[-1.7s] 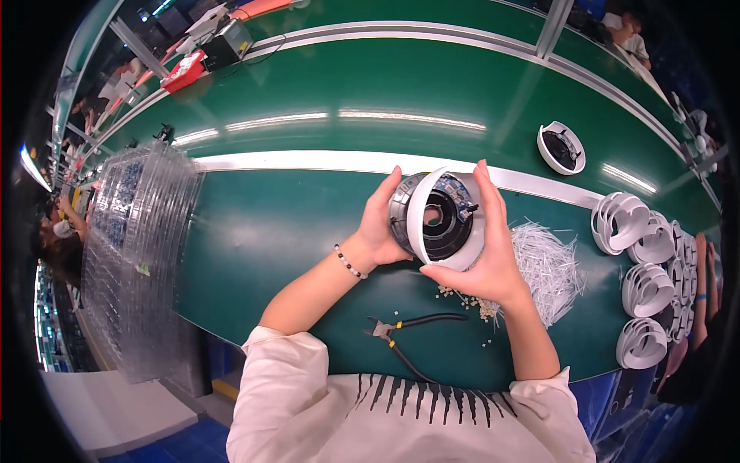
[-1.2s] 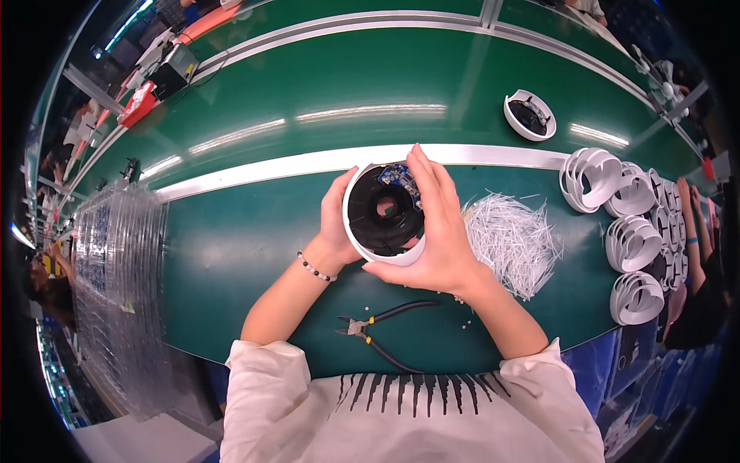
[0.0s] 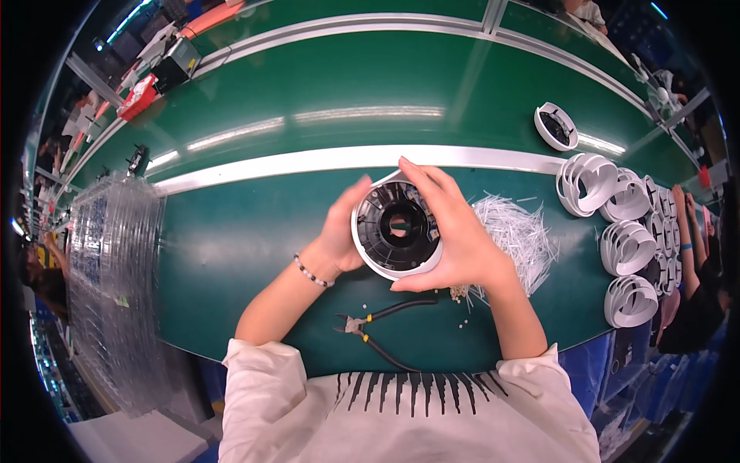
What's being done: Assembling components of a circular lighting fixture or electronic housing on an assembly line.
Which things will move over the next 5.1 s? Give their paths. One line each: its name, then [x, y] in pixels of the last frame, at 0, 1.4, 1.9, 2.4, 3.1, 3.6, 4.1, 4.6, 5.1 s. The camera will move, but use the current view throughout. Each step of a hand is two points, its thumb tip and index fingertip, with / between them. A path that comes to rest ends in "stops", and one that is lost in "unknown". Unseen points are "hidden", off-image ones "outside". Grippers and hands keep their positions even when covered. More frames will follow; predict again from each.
black round base with circuit board: [398, 225] [338, 109] [358, 205] stops
white plastic housing ring: [398, 227] [338, 108] [361, 196] stops
left hand: [358, 174]/[410, 186] [326, 100]/[319, 113] [368, 265]/[367, 247] [379, 244]/[373, 242] [256, 270]/[249, 259] unknown
right hand: [404, 280]/[410, 163] [416, 310]/[424, 279] [426, 305]/[430, 281] [428, 309]/[422, 290] [400, 347]/[389, 341] [393, 299]/[378, 300] [412, 346]/[397, 348] [394, 385]/[393, 377] [405, 334]/[407, 331]

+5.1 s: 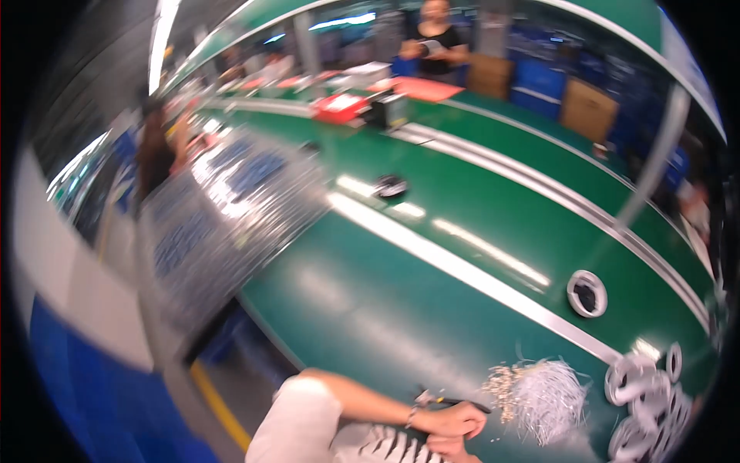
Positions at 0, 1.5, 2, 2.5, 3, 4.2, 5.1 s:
black round base with circuit board: [391, 186] [391, 186] [391, 186] [391, 186] [391, 186] [391, 186] [467, 279]
white plastic housing ring: hidden hidden hidden hidden hidden [639, 391] [443, 404]
left hand: [472, 429]/[467, 434] [474, 417]/[477, 425] outside unknown
right hand: [446, 429]/[449, 428] [415, 448]/[416, 447] outside outside outside [657, 379]/[659, 373] [450, 400]/[479, 364]

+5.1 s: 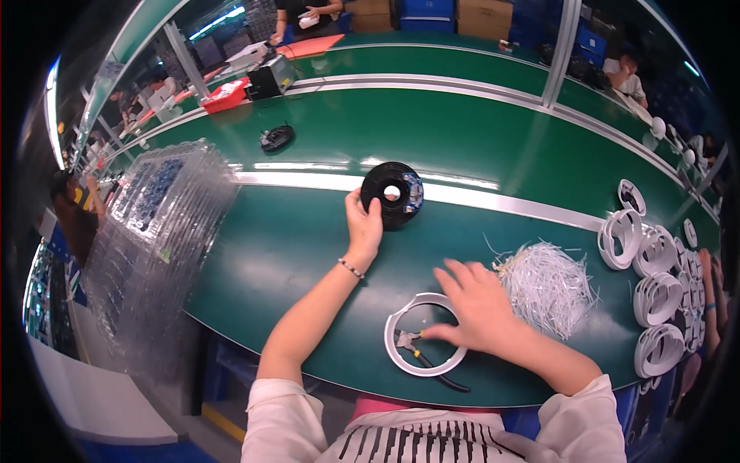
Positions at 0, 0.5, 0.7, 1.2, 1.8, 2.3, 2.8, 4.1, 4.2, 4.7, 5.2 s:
black round base with circuit board: [392, 194] [393, 196] [420, 209] [411, 226] [422, 239] [420, 249] [433, 231] [484, 249] [483, 257] [442, 169] [523, 158]
white plastic housing ring: [425, 335] [437, 267] [446, 209] [435, 220] [425, 245] [419, 254] [429, 234] [486, 248] [484, 255] [445, 168] [524, 158]
white plastic housing ring: hidden hidden hidden hidden hidden hidden hidden hidden hidden [629, 221] [620, 237]
left hand: [376, 199]/[364, 188] [383, 207]/[366, 192] [422, 229]/[404, 203] [386, 182]/[431, 187] [372, 186]/[441, 197] [368, 190]/[436, 201] [402, 212]/[427, 200] [446, 215]/[471, 228] [446, 222]/[470, 236] [438, 149]/[450, 151] [400, 115]/[399, 104]
right hand: [431, 328]/[443, 273] [434, 317]/[459, 215] [427, 240]/[476, 171] [425, 259]/[463, 174] [425, 288]/[438, 186] [435, 298]/[431, 198] [420, 278]/[438, 178] [495, 261]/[496, 244] [506, 262]/[501, 250] [591, 224]/[593, 199] [636, 218]/[638, 213]

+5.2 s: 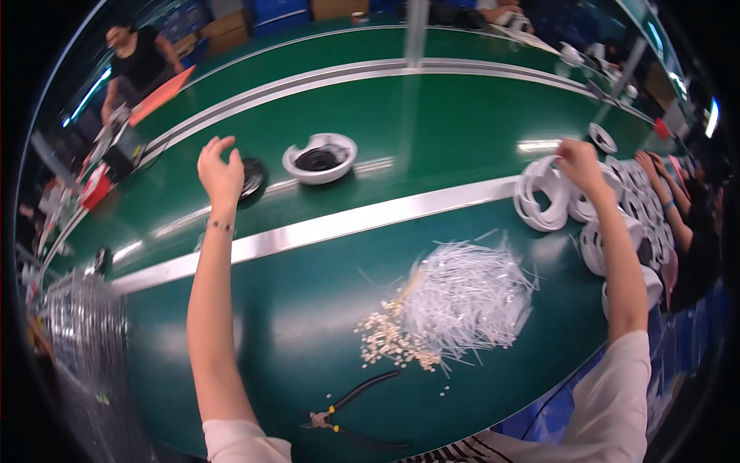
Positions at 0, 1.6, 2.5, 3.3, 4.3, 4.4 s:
black round base with circuit board: [249, 181] [261, 233] [286, 303] [312, 298] [313, 221] [297, 210]
white plastic housing ring: [547, 189] [347, 247] [285, 310] [308, 302] [314, 222] [298, 209]
left hand: [235, 153]/[231, 140] [224, 279]/[210, 233] [237, 291]/[277, 264] [237, 305]/[297, 274] [275, 234]/[304, 230] [259, 218]/[283, 212]
right hand: [560, 159]/[562, 154] [313, 325]/[359, 204] [298, 365]/[300, 266] [309, 373]/[289, 264] [471, 293]/[469, 248] [489, 267]/[490, 222]

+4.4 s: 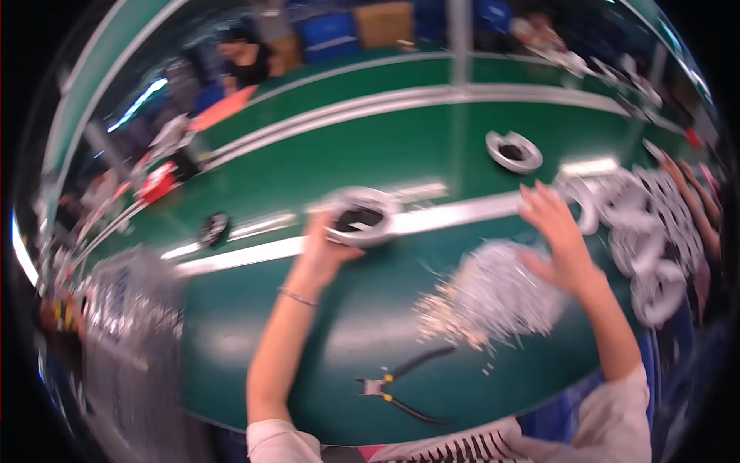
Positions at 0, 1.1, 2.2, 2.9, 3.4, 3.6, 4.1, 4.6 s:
black round base with circuit board: [358, 219] [434, 169] stops
white plastic housing ring: [360, 218] [435, 168] stops
black round base with circuit board: [214, 229] [214, 229] [294, 254] [332, 283] [333, 303] [336, 306] [333, 301] [333, 310]
white plastic housing ring: [576, 204] [546, 203] [369, 315] [357, 270] [332, 304] [333, 307] [332, 292] [341, 309]
left hand: [333, 215]/[352, 214] [216, 225]/[182, 224] [284, 262]/[280, 253] [301, 288]/[336, 257] [281, 280]/[327, 266] [291, 280]/[329, 270] [288, 281]/[324, 264] [308, 282]/[347, 275]
right hand: [524, 258]/[522, 216] [516, 210]/[516, 203] [395, 349]/[342, 292] [354, 320]/[373, 215] [334, 353]/[336, 257] [339, 355]/[339, 255] [331, 345]/[352, 237] [347, 356]/[344, 265]

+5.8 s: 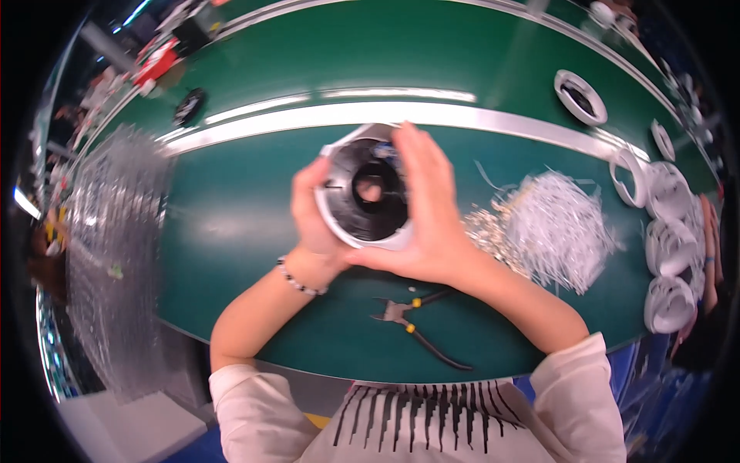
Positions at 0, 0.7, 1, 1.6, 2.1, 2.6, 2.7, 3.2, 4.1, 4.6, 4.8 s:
black round base with circuit board: [370, 189] [451, 240] [328, 74] [496, 59] stops
white plastic housing ring: [368, 189] [449, 237] [330, 77] [497, 59] stops
left hand: [319, 151]/[375, 138] [371, 186]/[408, 195] [289, 80]/[304, 78] [452, 116]/[469, 82] [469, 180]/[497, 157] [452, 190]/[472, 180] [456, 193]/[478, 186] [465, 208]/[484, 198] [571, 241]/[570, 229] [573, 234]/[569, 237] [570, 233]/[567, 239]
right hand: [357, 255]/[406, 133] [429, 307]/[426, 283] [594, 292]/[590, 278] [596, 275]/[594, 268] [580, 269]/[583, 267] [589, 263]/[593, 260] [584, 269]/[586, 267] [580, 268]/[584, 265] [578, 236]/[580, 230] [576, 239]/[579, 235] [576, 241]/[580, 236]

